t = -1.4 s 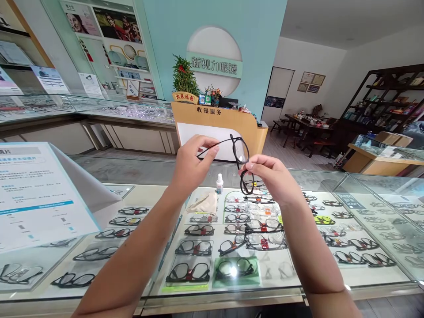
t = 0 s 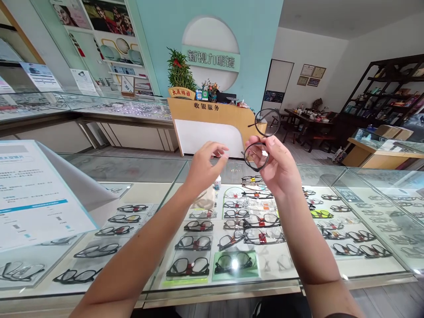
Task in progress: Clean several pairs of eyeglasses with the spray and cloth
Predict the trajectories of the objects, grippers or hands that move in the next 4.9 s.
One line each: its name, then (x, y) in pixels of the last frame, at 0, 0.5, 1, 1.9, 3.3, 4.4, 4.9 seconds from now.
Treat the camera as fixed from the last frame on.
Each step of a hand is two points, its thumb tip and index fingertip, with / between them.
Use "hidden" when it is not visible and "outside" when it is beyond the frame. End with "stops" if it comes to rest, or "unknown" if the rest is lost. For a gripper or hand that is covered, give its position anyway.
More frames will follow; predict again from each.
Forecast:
black round-framed eyeglasses: (262, 140) (262, 141) (257, 143) (233, 158) (238, 152) stops
small white spray bottle: (217, 182) (217, 178) (219, 164) (192, 155) hidden (204, 171) (204, 172)
left hand: (226, 156)/(229, 154) (224, 184)/(219, 178) (227, 169)/(223, 167) (192, 126)/(202, 166) (229, 153)/(217, 180) (209, 170)/(203, 171) unknown
right hand: (264, 137)/(260, 145) (264, 138)/(264, 147) (258, 142)/(261, 149) (230, 156)/(238, 161) (238, 150)/(241, 154) stops

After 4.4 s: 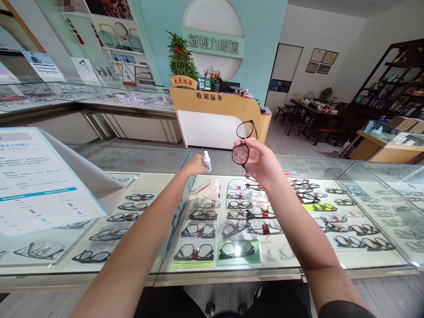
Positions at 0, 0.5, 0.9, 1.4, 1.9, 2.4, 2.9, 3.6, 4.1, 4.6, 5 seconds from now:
black round-framed eyeglasses: (243, 141) (244, 141) (244, 141) (245, 141) (248, 139) (243, 142) (238, 149) (233, 152) stops
cream cleaning cloth: (205, 188) (205, 188) (208, 187) (212, 185) (217, 157) (215, 129) hidden hidden hidden hidden hidden
right hand: (243, 138)/(249, 144) (243, 138)/(248, 143) (244, 138)/(249, 141) (245, 137)/(250, 141) (248, 136)/(252, 142) (242, 139)/(247, 147) (237, 146)/(241, 152) (231, 150)/(238, 156) (230, 149)/(234, 156) (229, 149)/(229, 154) (227, 152)/(224, 154)

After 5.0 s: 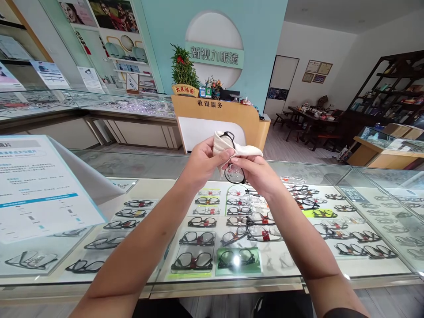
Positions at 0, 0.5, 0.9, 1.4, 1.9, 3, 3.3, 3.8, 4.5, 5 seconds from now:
black round-framed eyeglasses: (232, 158) (234, 160) (233, 161) (236, 161) (236, 160) (236, 161) (233, 157) (235, 158) (242, 147) (241, 146)
cream cleaning cloth: (229, 148) (227, 150) (228, 151) (229, 152) (232, 150) (229, 150) (229, 149) (231, 150) (223, 149) (233, 167)
left hand: (239, 152)/(229, 152) (225, 143)/(224, 152) (236, 158)/(226, 155) (229, 145)/(226, 155) (239, 150)/(229, 155) (228, 145)/(225, 157) (237, 149)/(226, 154) (236, 154)/(230, 153) (218, 134)/(221, 143) (243, 150)/(237, 167)
right hand: (229, 159)/(226, 160) (231, 161)/(229, 163) (230, 162)/(227, 164) (234, 157)/(232, 162) (231, 159)/(229, 162) (233, 159)/(232, 164) (230, 160)/(228, 163) (234, 156)/(229, 161) (243, 146)/(239, 151) (244, 145)/(238, 148)

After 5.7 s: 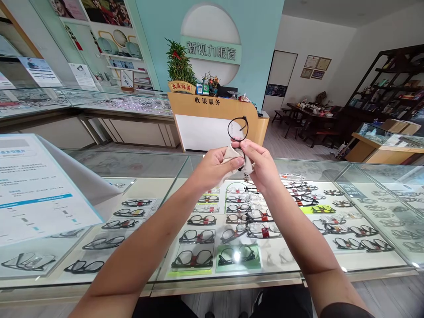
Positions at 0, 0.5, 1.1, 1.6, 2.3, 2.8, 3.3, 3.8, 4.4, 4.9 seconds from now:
left hand: (251, 159)/(239, 165) (245, 155)/(238, 163) (240, 147)/(236, 156) (249, 168)/(242, 161) (234, 145)/(236, 152) (244, 160)/(242, 153) unknown
right hand: (240, 142)/(233, 146) (245, 139)/(237, 142) (236, 143)/(230, 155) (240, 142)/(233, 147) (236, 147)/(230, 145) (241, 142)/(236, 143) (236, 146)/(232, 144) (230, 156)/(227, 144) (239, 145)/(231, 144) (240, 145)/(233, 144)

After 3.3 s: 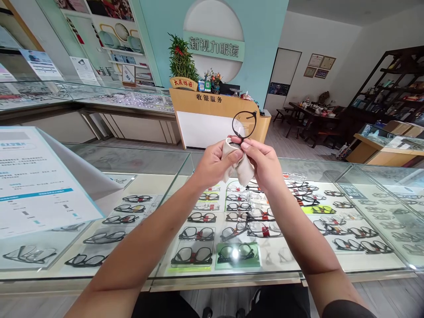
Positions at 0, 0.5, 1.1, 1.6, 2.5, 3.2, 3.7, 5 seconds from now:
black round-framed eyeglasses: (242, 140) (241, 139) (243, 139) (243, 139) (244, 139) (244, 138) (258, 132) (245, 143)
cream cleaning cloth: (239, 161) (236, 163) (238, 164) (239, 161) (237, 165) (238, 163) (230, 145) (237, 143)
right hand: (240, 143)/(235, 142) (234, 153)/(231, 142) (242, 143)/(235, 141) (244, 142)/(237, 142) (244, 144)/(236, 141) (242, 143)/(235, 143) (254, 137)/(252, 139) (242, 148)/(240, 150)

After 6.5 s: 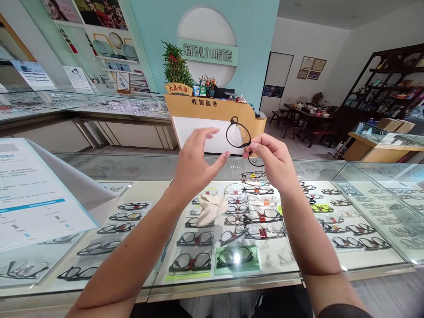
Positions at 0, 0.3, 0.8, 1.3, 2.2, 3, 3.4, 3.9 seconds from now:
black round-framed eyeglasses: (248, 144) (245, 153) (246, 154) (227, 133) (226, 132) (229, 130) (228, 129) (225, 131)
left hand: (227, 154)/(222, 136) (237, 161)/(227, 129) (239, 162)/(228, 134) (222, 143)/(200, 121) (221, 144)/(201, 123) (216, 143)/(203, 119) (216, 140)/(198, 125) (216, 140)/(193, 127)
right hand: (250, 145)/(249, 157) (247, 152)/(247, 165) (246, 154)/(247, 161) (244, 149)/(256, 129) (240, 148)/(254, 131) (243, 144)/(260, 129) (241, 142)/(259, 129) (239, 144)/(251, 132)

